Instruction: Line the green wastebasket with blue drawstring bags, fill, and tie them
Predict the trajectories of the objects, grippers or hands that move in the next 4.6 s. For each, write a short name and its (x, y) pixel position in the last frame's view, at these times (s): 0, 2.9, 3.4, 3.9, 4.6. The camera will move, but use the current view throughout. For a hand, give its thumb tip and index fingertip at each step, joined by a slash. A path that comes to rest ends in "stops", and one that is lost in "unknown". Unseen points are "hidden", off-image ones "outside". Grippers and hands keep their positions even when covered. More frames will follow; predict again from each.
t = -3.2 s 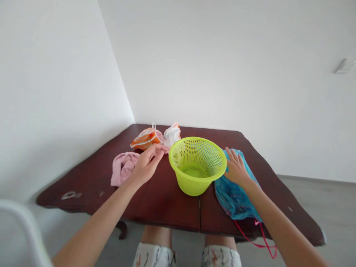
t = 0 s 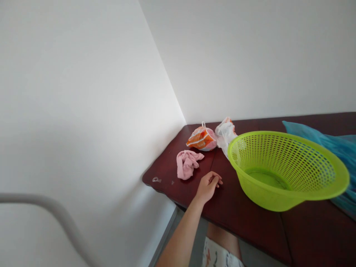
blue drawstring bag: (331, 148) outside outside outside (271, 143)
left hand: (220, 176)/(220, 180) (219, 176)/(221, 181) (219, 175)/(220, 178) (331, 158)/(296, 115) (316, 53)/(301, 89)

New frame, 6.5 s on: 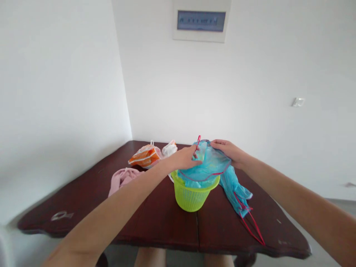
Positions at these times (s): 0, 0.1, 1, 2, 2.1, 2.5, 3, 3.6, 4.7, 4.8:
blue drawstring bag: (204, 165) (203, 164) (200, 160) (195, 166) (196, 166) (204, 171) (204, 193) (204, 184) (195, 173) (196, 174)
left hand: (203, 163)/(200, 154) (200, 155)/(197, 153) (157, 139)/(164, 130) unknown

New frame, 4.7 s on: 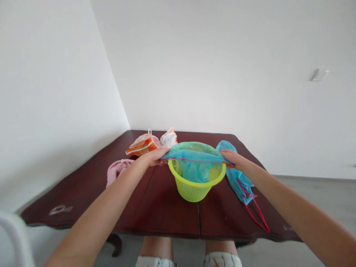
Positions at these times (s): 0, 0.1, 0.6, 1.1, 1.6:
left hand: (178, 148)/(173, 154) (175, 153)/(169, 159) (166, 178)/(165, 170) (169, 178)/(171, 174) (179, 181)/(179, 167)

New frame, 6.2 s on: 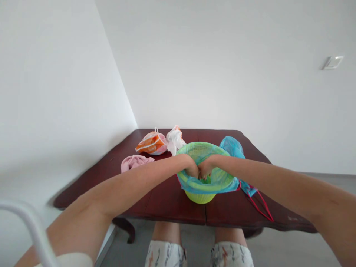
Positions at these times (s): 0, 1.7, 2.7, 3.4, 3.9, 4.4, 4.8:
white and orange plastic bag: (176, 141) (199, 93) (205, 177) (202, 168) stops

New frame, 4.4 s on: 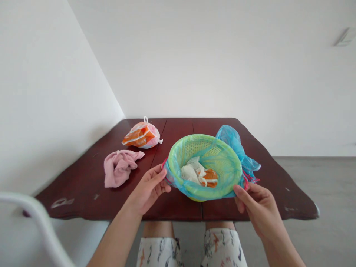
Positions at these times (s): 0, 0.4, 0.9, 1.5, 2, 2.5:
blue drawstring bag: (205, 171) (206, 168) (203, 166) (204, 166) (206, 164) (204, 160)
left hand: (168, 171)/(171, 171) (168, 181)/(177, 162) (178, 183)/(174, 173) (185, 188)/(193, 189) (179, 177)/(183, 166) (169, 157)/(173, 148)
right hand: (233, 184)/(240, 203) (239, 182)/(241, 204) (239, 182)/(240, 209) (230, 188)/(231, 208) (246, 174)/(247, 196) (240, 150)/(243, 167)

